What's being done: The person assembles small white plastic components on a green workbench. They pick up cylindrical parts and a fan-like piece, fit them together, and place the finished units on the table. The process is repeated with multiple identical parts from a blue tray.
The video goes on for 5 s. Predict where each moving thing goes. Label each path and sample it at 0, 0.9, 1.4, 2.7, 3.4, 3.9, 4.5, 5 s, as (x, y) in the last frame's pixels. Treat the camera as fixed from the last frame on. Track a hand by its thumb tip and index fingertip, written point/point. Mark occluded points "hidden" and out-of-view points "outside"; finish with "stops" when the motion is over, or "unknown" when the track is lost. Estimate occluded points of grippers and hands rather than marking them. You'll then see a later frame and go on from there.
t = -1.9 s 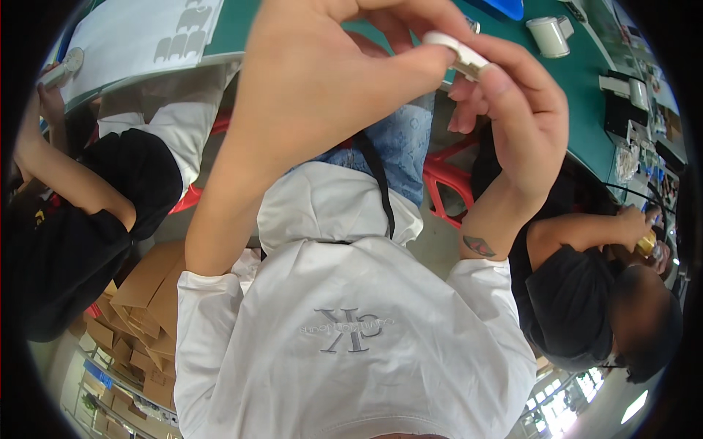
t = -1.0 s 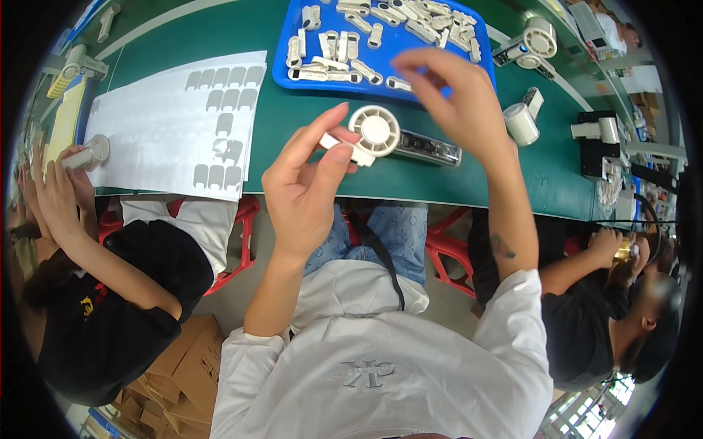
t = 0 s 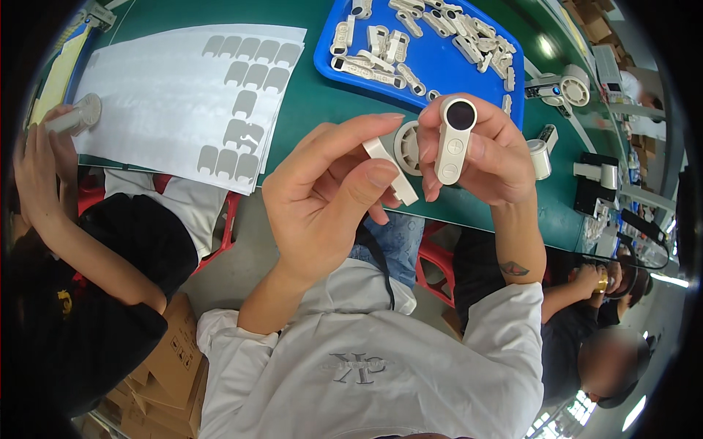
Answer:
white cover plate with black round window: (390, 171) (395, 171) (428, 182) (478, 256) (494, 258) (481, 171) (445, 153) (445, 159)
white cover plate with black round window: (454, 139) (457, 164) hidden hidden hidden hidden hidden hidden
white handheld fan: (411, 149) (411, 149) (411, 149) (411, 149) (411, 149) (411, 149) (431, 153) (435, 163)
left hand: (384, 167)/(387, 118) (374, 159)/(391, 112) (417, 193)/(416, 153) (464, 271)/(469, 230) (470, 259)/(484, 222) (452, 181)/(472, 140) (422, 160)/(440, 136) (428, 166)/(437, 150)
right hand: (476, 138)/(420, 114) (477, 165)/(426, 138) (533, 143)/(534, 138) (564, 336)/(569, 318) (500, 275)/(527, 269) (480, 182)/(489, 165) (456, 163)/(455, 147) (461, 170)/(460, 158)

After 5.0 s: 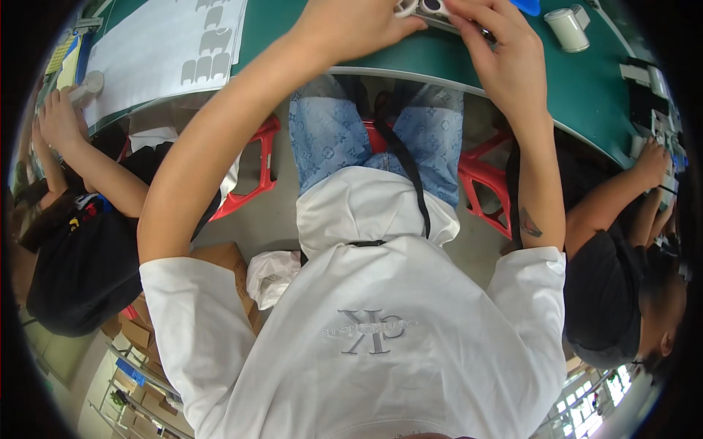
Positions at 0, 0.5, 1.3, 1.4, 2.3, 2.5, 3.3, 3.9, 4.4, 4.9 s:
white cover plate with black round window: (439, 8) (443, 61) (444, 55) (446, 55) (448, 56) (449, 56) (446, 53) hidden hidden hidden
white handheld fan: (426, 11) (441, 49) (446, 46) (447, 46) (448, 46) (449, 47) (448, 42) hidden outside hidden
white handheld fan: (568, 27) (568, 27) (568, 27) (568, 27) (568, 27) (568, 27) (568, 27) (568, 27) (573, 30) (525, 38)
left hand: (423, 20)/outside (418, 47)/(423, 29) (422, 44)/(428, 20) (423, 43)/(429, 19) (421, 43)/(428, 19) (423, 45)/(430, 20) (423, 50)/(437, 18) outside outside outside
right hand: (465, 19)/(459, 6) (452, 73)/(448, 19) (450, 63)/(446, 21) (450, 60)/(444, 22) (458, 67)/(445, 22) (454, 66)/(445, 23) (465, 63)/(446, 20) (512, 35)/outside (562, 56)/(579, 28) (515, 58)/(528, 16)

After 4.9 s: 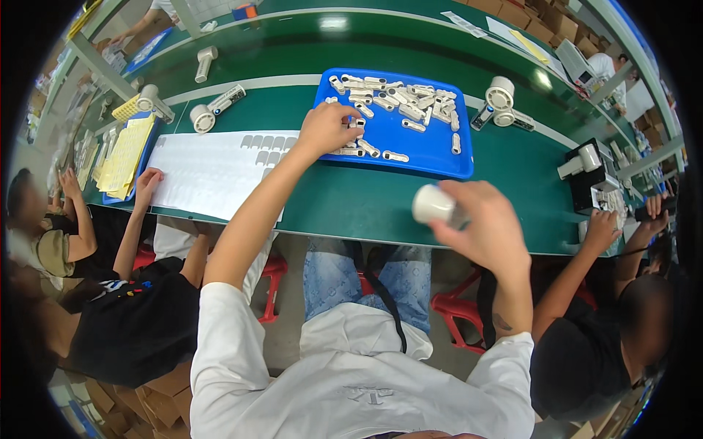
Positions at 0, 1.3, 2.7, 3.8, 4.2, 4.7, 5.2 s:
white handheld fan: (442, 209) (409, 203) (399, 200) (402, 197) (413, 200) (413, 230) (418, 229)
white cover plate with black round window: (355, 122) (491, 238) (441, 188) (407, 197) (419, 199) (413, 233) (416, 235)
left hand: (357, 132)/(355, 119) (393, 220)/(403, 189) (391, 190)/(371, 176) (402, 209)/(406, 191) (403, 213)/(404, 197) (394, 234)/(403, 221) (409, 236)/(405, 219)
right hand: (439, 222)/(447, 190) (509, 246)/(475, 224) (439, 199)/(439, 186) (420, 199)/(416, 191) (421, 205)/(420, 191) (416, 239)/(415, 210) (414, 240)/(416, 213)

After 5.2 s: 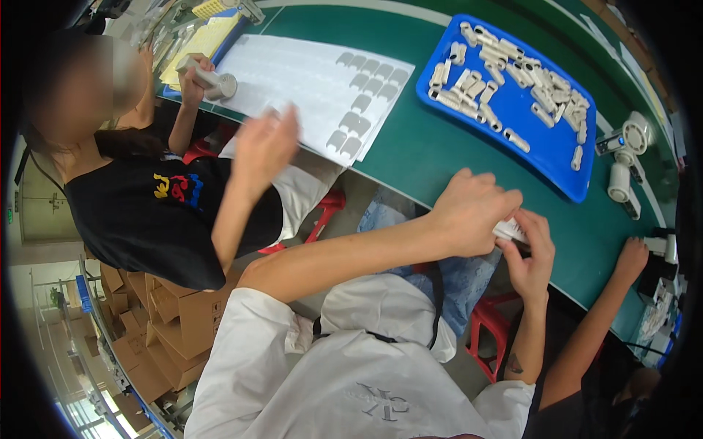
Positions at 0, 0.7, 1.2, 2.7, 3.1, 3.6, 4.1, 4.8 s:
white handheld fan: (507, 228) (498, 197) (503, 199) (362, 18) stops
white cover plate with black round window: (504, 235) (500, 212) (505, 212) hidden hidden hidden hidden hidden
white handheld fan: (623, 188) (623, 188) (623, 188) (556, 192) (489, 174) (516, 183) (500, 183) (487, 174)
white cover plate with black round window: hidden hidden hidden hidden (503, 45) (543, 205) (545, 193) (504, 181)
left hand: (496, 232)/(502, 212) (483, 212)/(500, 184) (489, 213)/(505, 179) (479, 67)/(492, 64) (501, 52)/(504, 45) (530, 216)/(559, 190) (469, 194)/(495, 155) (478, 188)/(494, 157)
right hand: (499, 239)/(514, 210) (508, 222)/(514, 191) (507, 218)/(513, 189) (549, 219)/(561, 182) (493, 196)/(505, 163) (564, 201)/(549, 190) (547, 197)/(546, 180) (508, 191)/(511, 173)

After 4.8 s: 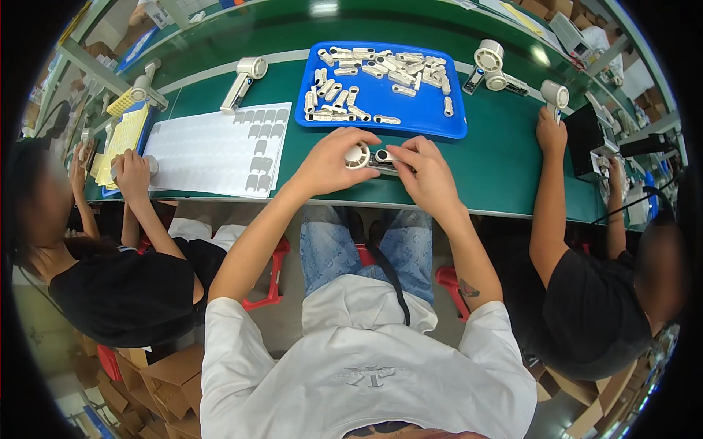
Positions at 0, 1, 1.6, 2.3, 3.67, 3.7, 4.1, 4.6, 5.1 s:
white handheld fan: (371, 159) (373, 168) (389, 190) (388, 187) (388, 182) (389, 181) (376, 160) (349, 98) (236, 78)
white cover plate with black round window: (390, 158) (388, 165) (390, 197) (393, 190) (395, 188) (396, 187) (400, 173) hidden hidden
left hand: (372, 173)/(373, 144) (376, 177)/(378, 160) (383, 200)/(384, 178) (385, 190)/(381, 171) (376, 192)/(386, 166) (377, 192)/(387, 167) (337, 159)/(325, 135) (339, 118)/(334, 107) (238, 90)/(221, 87)
right hand: (396, 163)/(392, 149) (393, 171)/(393, 159) (395, 203)/(392, 172) (396, 196)/(392, 170) (401, 194)/(392, 165) (402, 195)/(393, 165) (406, 175)/(398, 153) (408, 159)/(404, 132) (484, 93)/(498, 71)

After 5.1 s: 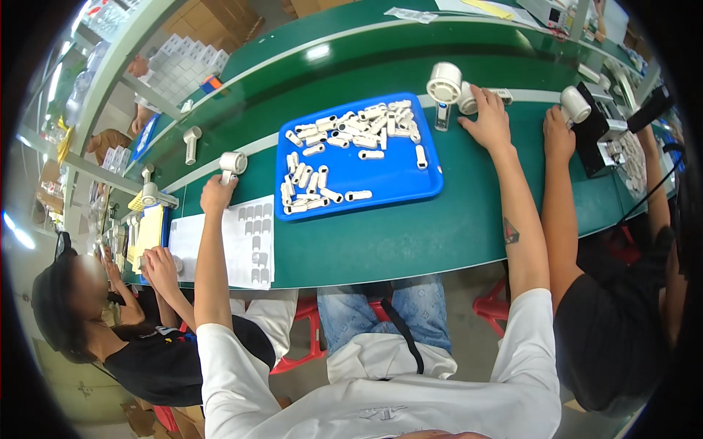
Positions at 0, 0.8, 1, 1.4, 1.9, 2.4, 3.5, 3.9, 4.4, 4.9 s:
white handheld fan: (480, 99) (508, 92) (506, 111) (372, 235) (346, 260) (346, 260) (376, 230) (374, 230) (373, 230) (383, 253)
white cover plate with black round window: hidden hidden hidden (345, 154) (358, 218) (403, 217) (403, 216) (406, 217) (401, 216) (409, 240)
left hand: (236, 178)/(222, 176) (381, 137)/(369, 112) (392, 142)/(384, 119) (354, 163)/(353, 144) (346, 250)/(358, 197) (379, 249)/(384, 206) (392, 230)/(390, 211) (393, 231)/(391, 214) (393, 229)/(392, 211) (401, 251)/(396, 239)
right hand: (468, 116)/(476, 85) (504, 91)/(517, 72) (519, 108)/(521, 81) (387, 229)/(381, 192) (384, 207)/(376, 194) (429, 206)/(403, 201) (412, 221)/(406, 208) (414, 223)/(408, 209) (412, 221)/(407, 212) (419, 239)/(412, 221)

